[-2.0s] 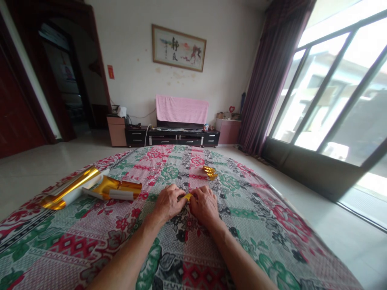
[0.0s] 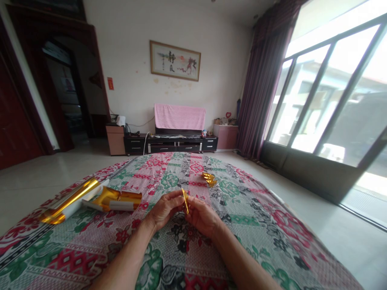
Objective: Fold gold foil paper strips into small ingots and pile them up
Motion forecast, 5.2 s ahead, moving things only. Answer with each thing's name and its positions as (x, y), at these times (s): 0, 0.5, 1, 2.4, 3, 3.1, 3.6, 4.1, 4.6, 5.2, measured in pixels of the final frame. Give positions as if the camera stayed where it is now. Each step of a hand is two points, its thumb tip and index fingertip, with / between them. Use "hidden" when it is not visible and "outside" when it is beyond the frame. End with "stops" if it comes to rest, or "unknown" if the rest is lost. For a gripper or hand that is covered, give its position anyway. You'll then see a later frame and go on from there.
right hand: (189, 197)/(185, 199) (186, 195)/(186, 197) (185, 203)/(181, 194) (190, 198)/(187, 193) (192, 196)/(187, 191) (192, 196)/(187, 191) (192, 197)/(185, 194) stops

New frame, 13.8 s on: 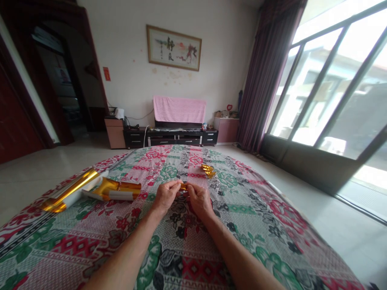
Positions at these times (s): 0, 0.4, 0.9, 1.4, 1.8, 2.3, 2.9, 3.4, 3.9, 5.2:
right hand: (189, 186)/(184, 183) (190, 186)/(185, 186) (190, 186)/(185, 188) (191, 186)/(185, 192) (191, 186)/(185, 192) (191, 186)/(185, 189) (190, 186)/(184, 191) (189, 187)/(184, 193) (190, 186)/(185, 189) (190, 187)/(187, 182)

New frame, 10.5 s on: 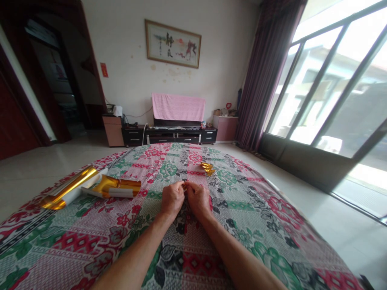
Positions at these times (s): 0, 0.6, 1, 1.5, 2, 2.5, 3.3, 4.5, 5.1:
small folded gold foil piece: (184, 186) (185, 186) (185, 186) (185, 186) (185, 187) (182, 184) (186, 181) (212, 174) (213, 174)
left hand: (181, 185)/(184, 182) (180, 185)/(184, 182) (180, 185)/(184, 182) (179, 185)/(184, 182) (180, 185)/(184, 182) (177, 185)/(182, 185) (180, 183)/(182, 178) (207, 175)/(210, 175) (207, 175)/(210, 175)
right hand: (190, 186)/(184, 183) (190, 185)/(184, 183) (190, 185)/(184, 183) (190, 185)/(185, 183) (191, 185)/(185, 183) (190, 189)/(184, 184) (191, 184)/(187, 186) (220, 183)/(215, 176) (219, 183)/(215, 176)

